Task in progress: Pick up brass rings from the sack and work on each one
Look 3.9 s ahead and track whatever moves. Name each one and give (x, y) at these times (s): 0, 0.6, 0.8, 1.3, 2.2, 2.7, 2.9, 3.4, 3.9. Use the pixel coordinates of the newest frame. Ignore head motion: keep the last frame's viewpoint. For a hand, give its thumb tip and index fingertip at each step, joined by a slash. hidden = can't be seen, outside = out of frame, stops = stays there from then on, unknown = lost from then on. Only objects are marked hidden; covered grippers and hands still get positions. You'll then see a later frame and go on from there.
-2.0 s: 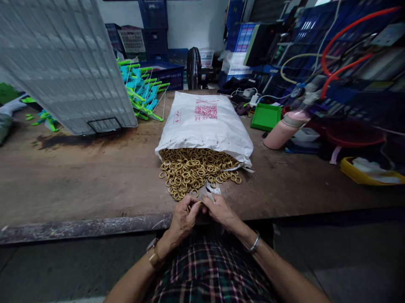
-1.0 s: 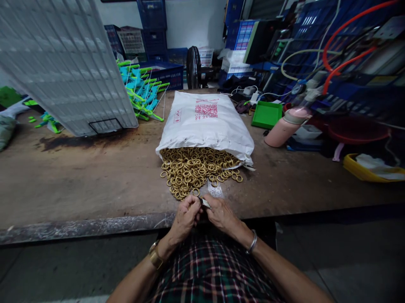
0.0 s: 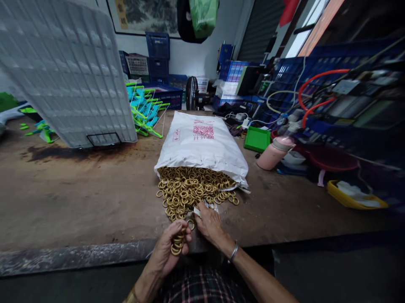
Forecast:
small white-handled knife: (197, 211) (202, 222) (203, 219) (202, 219) (197, 227) (198, 221) (204, 217) (192, 221) (204, 216)
bunch of brass rings: (178, 243) hidden hidden hidden hidden hidden (178, 246) (169, 242) (182, 231)
left hand: (183, 223)/(185, 224) (189, 222)/(190, 232) (190, 224)/(189, 233) (192, 225)/(193, 230) (189, 223)/(189, 230) (192, 229)/(191, 237) (183, 224)/(184, 233) (174, 224)/(176, 224) (193, 224)/(195, 218)
right hand: (199, 213)/(197, 212) (193, 220)/(194, 225) (194, 219)/(197, 226) (191, 219)/(195, 226) (198, 229)/(195, 232) (204, 225)/(199, 223) (205, 220)/(202, 219) (196, 226)/(191, 219) (195, 222)/(197, 223)

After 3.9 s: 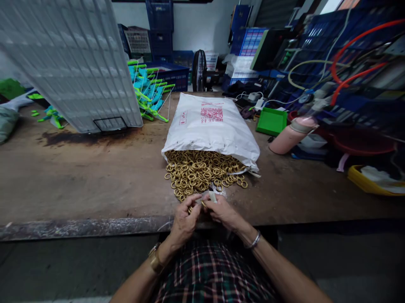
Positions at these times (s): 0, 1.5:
small white-handled knife: (213, 197) (209, 206)
left hand: (202, 204)/(203, 198) (205, 202)/(203, 210)

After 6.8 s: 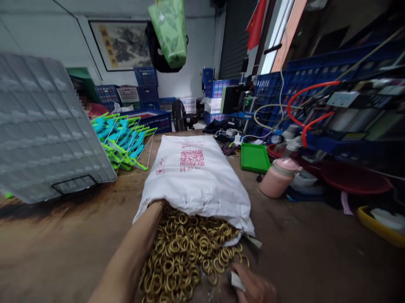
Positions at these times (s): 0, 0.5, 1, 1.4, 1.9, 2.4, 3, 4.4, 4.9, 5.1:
small white-handled knife: hidden (236, 281) (235, 278) (240, 275) (207, 259) (220, 269) outside outside stops

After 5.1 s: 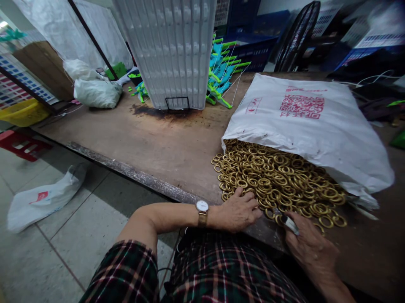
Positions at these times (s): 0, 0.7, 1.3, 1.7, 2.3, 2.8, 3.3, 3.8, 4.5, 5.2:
small white-handled knife: (290, 225) (290, 223) (291, 224) (292, 226) (315, 222) (301, 229) (291, 223) (289, 226) (268, 229) (301, 225)
brass ring: hidden hidden hidden hidden (289, 220) (284, 218) (274, 219) (274, 226) (272, 226) (261, 227)
left hand: (254, 218)/(254, 215) (254, 218)/(255, 214) (253, 217)/(255, 214) (256, 219)/(256, 216) (280, 221)/(290, 213) (290, 220)/(281, 226) (273, 225)/(273, 227) (279, 230)/(272, 238) (276, 229)/(265, 233) (273, 230)/(269, 239)
right hand: (289, 224)/(285, 212) (290, 224)/(284, 211) (291, 224)/(285, 212) (292, 225)/(285, 212) (298, 215)/(295, 215) (289, 219)/(284, 215) (279, 217)/(275, 226) (276, 220)/(272, 228) (274, 238)/(262, 227) (298, 226)/(294, 223)

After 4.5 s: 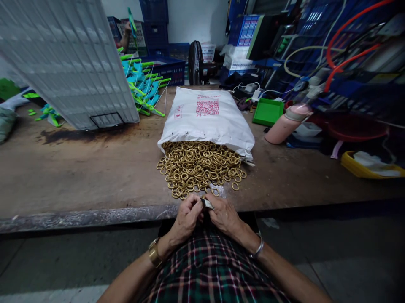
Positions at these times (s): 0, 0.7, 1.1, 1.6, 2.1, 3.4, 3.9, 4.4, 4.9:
small white-handled knife: (208, 204) (225, 190) (216, 194) (218, 196) (226, 190) (214, 201) (235, 189) (234, 188) (222, 189)
brass ring: (203, 200) (199, 205) (197, 208) (200, 207) hidden hidden hidden hidden hidden
left hand: (204, 201)/(202, 208) (203, 203)/(204, 211) (199, 195)/(200, 203) (209, 193)/(205, 199) (215, 197)/(217, 194) (212, 194)/(210, 202) (216, 202)/(215, 212) (208, 196)/(209, 200) (208, 198)/(211, 197)
right hand: (212, 208)/(204, 205) (223, 191)/(222, 190) (219, 196)/(215, 187) (223, 198)/(218, 191) (215, 195)/(217, 195) (218, 204)/(212, 205) (236, 190)/(232, 187) (236, 189)/(234, 186) (210, 192)/(213, 195)

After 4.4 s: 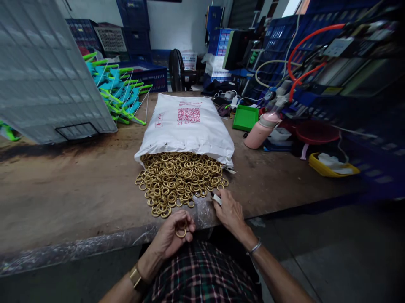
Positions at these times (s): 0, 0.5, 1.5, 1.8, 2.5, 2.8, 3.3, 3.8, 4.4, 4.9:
small white-handled knife: (216, 199) (202, 203) (198, 205) (192, 216) (198, 201) (195, 190) (196, 191) (196, 197) (197, 189) (196, 192)
small bunch of brass rings: (181, 231) hidden hidden hidden hidden (170, 236) (172, 225) hidden hidden hidden
brass ring: hidden (191, 214) (188, 214) (185, 215) (191, 226) hidden hidden hidden hidden hidden
left hand: (187, 213)/(189, 217) (188, 215)/(192, 212) (185, 214)/(187, 222) (183, 213)/(184, 220) (188, 225)/(186, 235) (176, 214)/(181, 225) (177, 209)/(179, 214) (188, 193)/(188, 195) (185, 192)/(185, 196) (187, 198)/(187, 205)
right hand: (218, 200)/(216, 196) (190, 208)/(193, 210) (190, 205)/(192, 216) (194, 218)/(189, 221) (200, 205)/(196, 204) (193, 191)/(194, 187) (195, 191)/(193, 189) (194, 198)/(191, 195) (189, 188)/(191, 199) (188, 191)/(191, 197)

